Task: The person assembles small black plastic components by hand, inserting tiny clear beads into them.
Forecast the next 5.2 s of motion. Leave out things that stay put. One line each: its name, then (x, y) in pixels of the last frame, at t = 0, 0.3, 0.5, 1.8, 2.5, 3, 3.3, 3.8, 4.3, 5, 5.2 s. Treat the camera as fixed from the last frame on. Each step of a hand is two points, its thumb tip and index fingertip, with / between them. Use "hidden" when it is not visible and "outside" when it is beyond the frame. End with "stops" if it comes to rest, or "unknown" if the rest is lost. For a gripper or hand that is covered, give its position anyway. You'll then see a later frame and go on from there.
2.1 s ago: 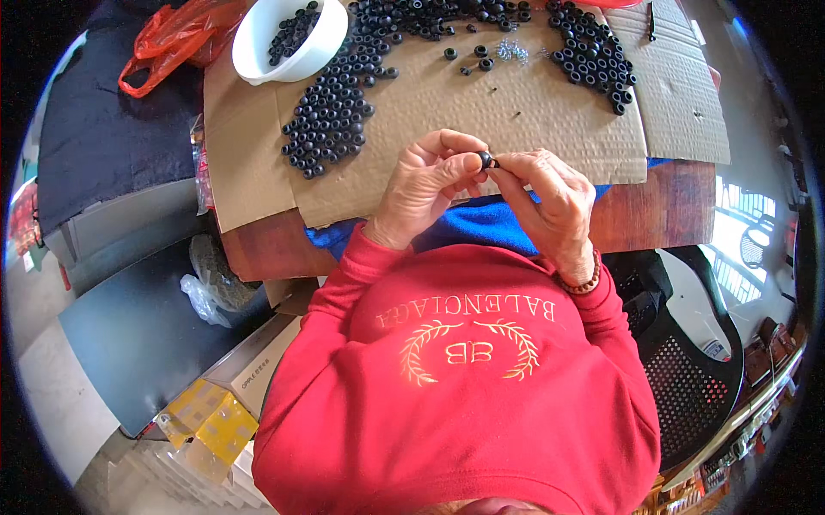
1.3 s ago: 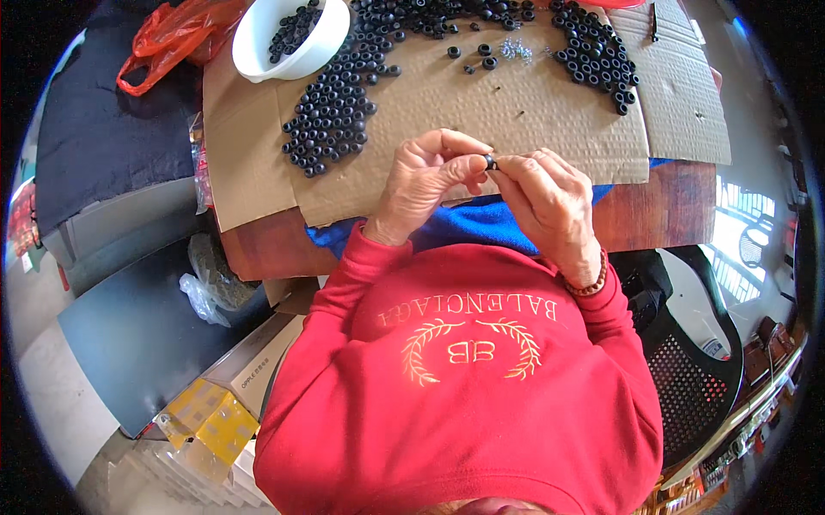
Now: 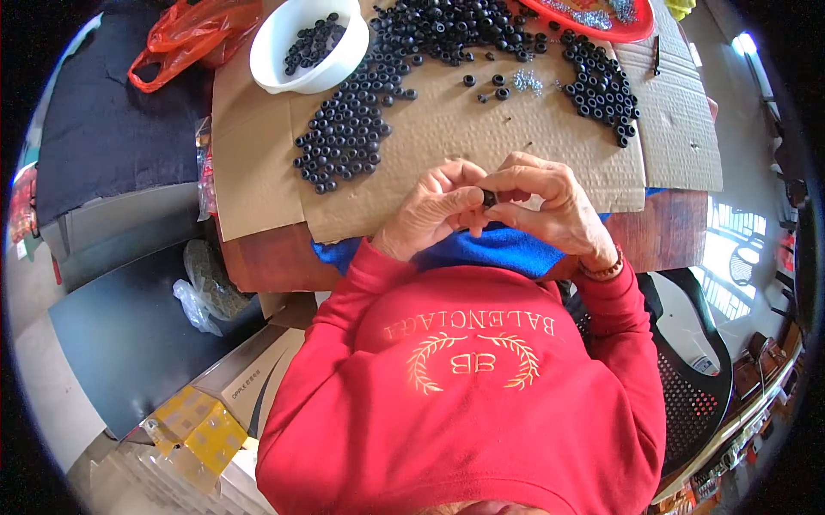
left hand: (475, 192)/(486, 183) (471, 182)/(484, 194) (465, 183)/(476, 195) (318, 52)/(304, 51) (481, 123)/(475, 98) (473, 134)/(478, 121) (457, 118)/(453, 110) (476, 141)/(479, 126) (431, 111)/(430, 100) (470, 87)/(466, 67) (468, 86)/(464, 71)
right hand: (495, 218)/(483, 192) (488, 207)/(487, 192) (477, 202)/(485, 191) (519, 100)/(515, 74) (545, 115)/(542, 101) (511, 142)/(499, 119) (537, 120)/(531, 102) (511, 116)/(505, 104) (459, 126)/(462, 122) (549, 118)/(547, 109) (552, 118)/(553, 109)

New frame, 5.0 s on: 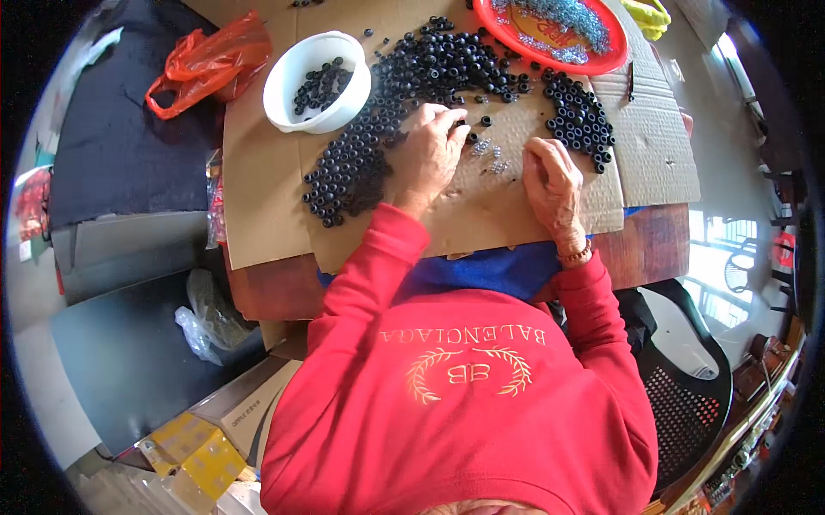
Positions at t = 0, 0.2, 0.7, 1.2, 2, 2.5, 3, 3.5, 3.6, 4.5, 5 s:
black round plastic shell: (460, 122) (456, 132) (444, 165) (460, 193) (468, 198) (466, 206) (466, 211) (468, 214) (469, 214) (433, 229) (422, 219)
tiny metal spring: hidden hidden hidden (484, 195) (478, 197) (474, 207) (475, 210) hidden hidden hidden hidden
left hand: (462, 129)/(458, 110) (459, 128)/(456, 114) (431, 170)/(436, 150) (445, 193)/(452, 173) (454, 200)/(461, 185) (453, 206)/(457, 195) (455, 210)/(460, 199) (459, 213)/(464, 205) (459, 212)/(465, 205) (429, 234)/(436, 221) (413, 223)/(424, 207)
right hand: (532, 154)/(530, 146) (535, 154)/(535, 145) (530, 156)/(529, 147) (489, 201)/(488, 195) (485, 206)/(486, 200) (482, 214)/(482, 212) (484, 221)/(484, 219) (481, 222)/(482, 218) (480, 221)/(481, 217) (441, 236)/(444, 224) (444, 192)/(446, 181)

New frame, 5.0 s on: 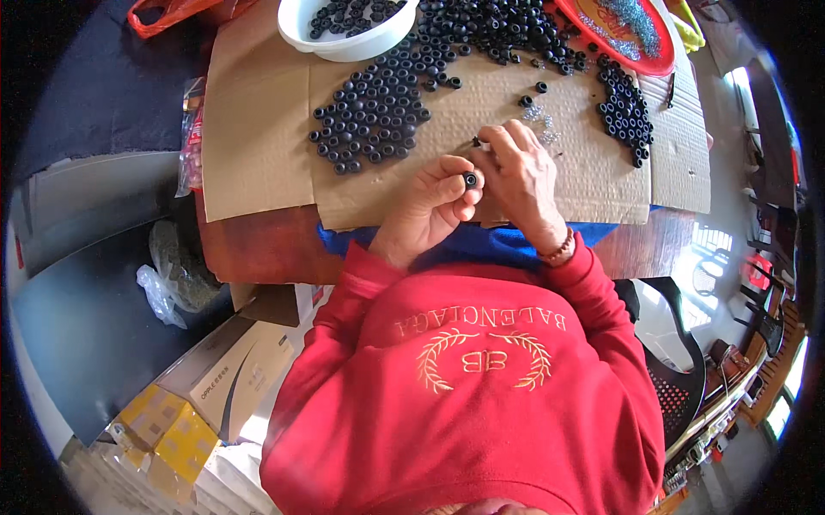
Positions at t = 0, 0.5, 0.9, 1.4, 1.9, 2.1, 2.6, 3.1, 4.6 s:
black round plastic shell: (469, 179) (472, 184) (482, 181) (514, 196) (517, 199) (516, 202) (517, 223) (514, 212) hidden
small black plastic plunger: (477, 142) (505, 155) (526, 185) (541, 203) (533, 205) hidden hidden hidden hidden
left hand: (451, 181)/(464, 165) (456, 186)/(468, 169) (465, 179)/(477, 165) (499, 191)/(508, 179) (502, 198)/(510, 186) (502, 201)/(509, 188) (506, 219)/(511, 216) (501, 206)/(501, 216) (514, 107)/(523, 90)
right hand: (480, 151)/(484, 140) (503, 163)/(508, 156) (527, 196)/(529, 182) (540, 210)/(551, 201) (532, 211)/(540, 200) (529, 214)/(534, 200) (524, 243)/(524, 219) (518, 225)/(523, 215) (537, 113)/(535, 104)

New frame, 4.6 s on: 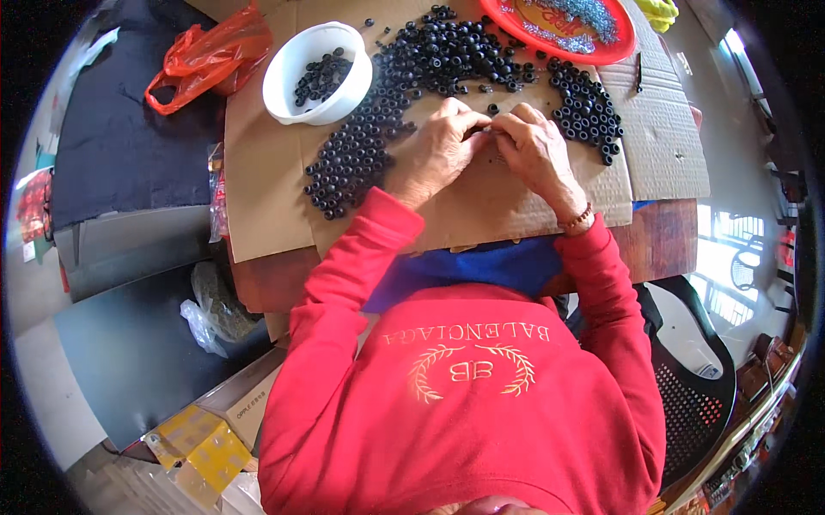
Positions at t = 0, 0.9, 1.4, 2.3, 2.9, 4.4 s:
black round plastic shell: (485, 129) (460, 155) (462, 177) (446, 166) (444, 165) (437, 162)
left hand: (478, 135)/(483, 116) (446, 159)/(453, 145) (457, 184)/(458, 170) (446, 178)/(444, 160) (445, 172)/(444, 157) (437, 169)/(436, 153)
right hand: (500, 135)/(497, 127) (483, 160)/(477, 145) (479, 184)/(478, 177) (478, 194)/(473, 184) (490, 142)/(489, 132) (512, 136)/(508, 127)

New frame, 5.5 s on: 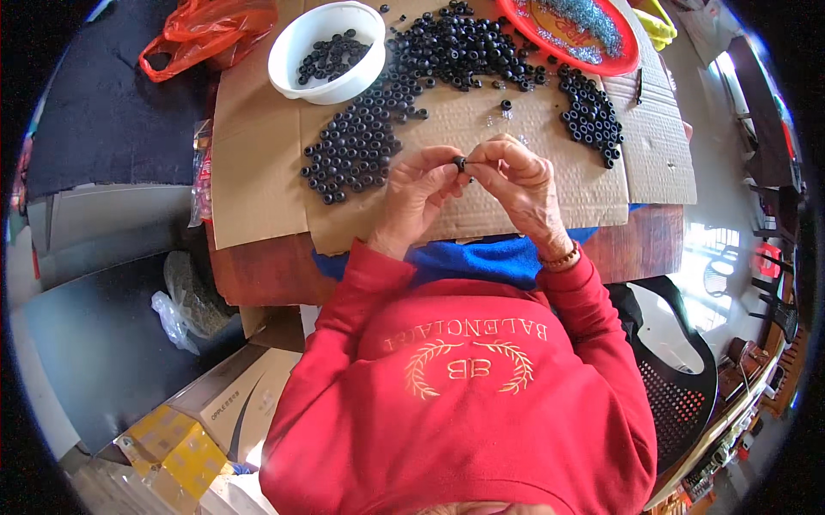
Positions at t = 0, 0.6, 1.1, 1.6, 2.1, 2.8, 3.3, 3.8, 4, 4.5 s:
black round plastic shell: (459, 162) (492, 226) (446, 196) (452, 200) (454, 199) (474, 198) (485, 206) (488, 210) stops
small black plastic plunger: (469, 176) (469, 176) (469, 176) (480, 179) (491, 182) (508, 210) (505, 211) (500, 213) stops
left hand: (446, 167)/(453, 151) (476, 230)/(485, 215) (433, 201)/(444, 184) (440, 203)/(449, 193) (440, 201)/(451, 190) (458, 199)/(469, 185) (467, 204)/(479, 191) (470, 206)/(479, 195) (471, 207)/(481, 198) (478, 209)/(486, 198)
right hand: (475, 170)/(472, 166) (498, 231)/(508, 223) (512, 175)/(512, 166) (474, 189)/(472, 171) (496, 186)/(496, 181) (509, 216)/(519, 205) (509, 218)/(518, 209) (504, 220)/(511, 211) (503, 218)/(510, 210) (499, 231)/(506, 222)

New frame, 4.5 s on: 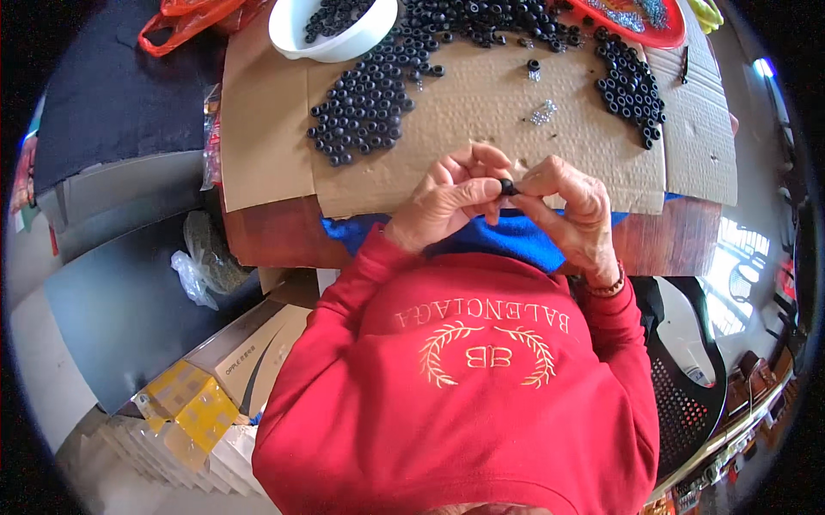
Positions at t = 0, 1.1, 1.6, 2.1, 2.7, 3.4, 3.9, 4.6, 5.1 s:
black round plastic shell: (507, 187) (504, 180) (506, 181) (505, 209) (492, 191) (451, 153) (315, 36) hidden hidden
black round plastic shell: (437, 71) (437, 71) (437, 71) (437, 71) (437, 71) (437, 71) (437, 71) (431, 62) (461, 102)
left hand: (491, 180)/(503, 167) (487, 173)/(495, 166) (491, 175)/(499, 169) (497, 204)/(508, 172) (480, 184)/(495, 199) (434, 149)/(447, 149) (323, 39)/(317, 34) (434, 73)/(432, 57) (452, 112)/(453, 91)
right hand: (515, 206)/(523, 197) (517, 194)/(523, 186) (516, 196)/(523, 189) (510, 227)/(496, 193) (490, 211)/(498, 193) (467, 120)/(462, 106) (439, 88)/(448, 85) (491, 144)/(490, 134) (497, 137)/(498, 125)

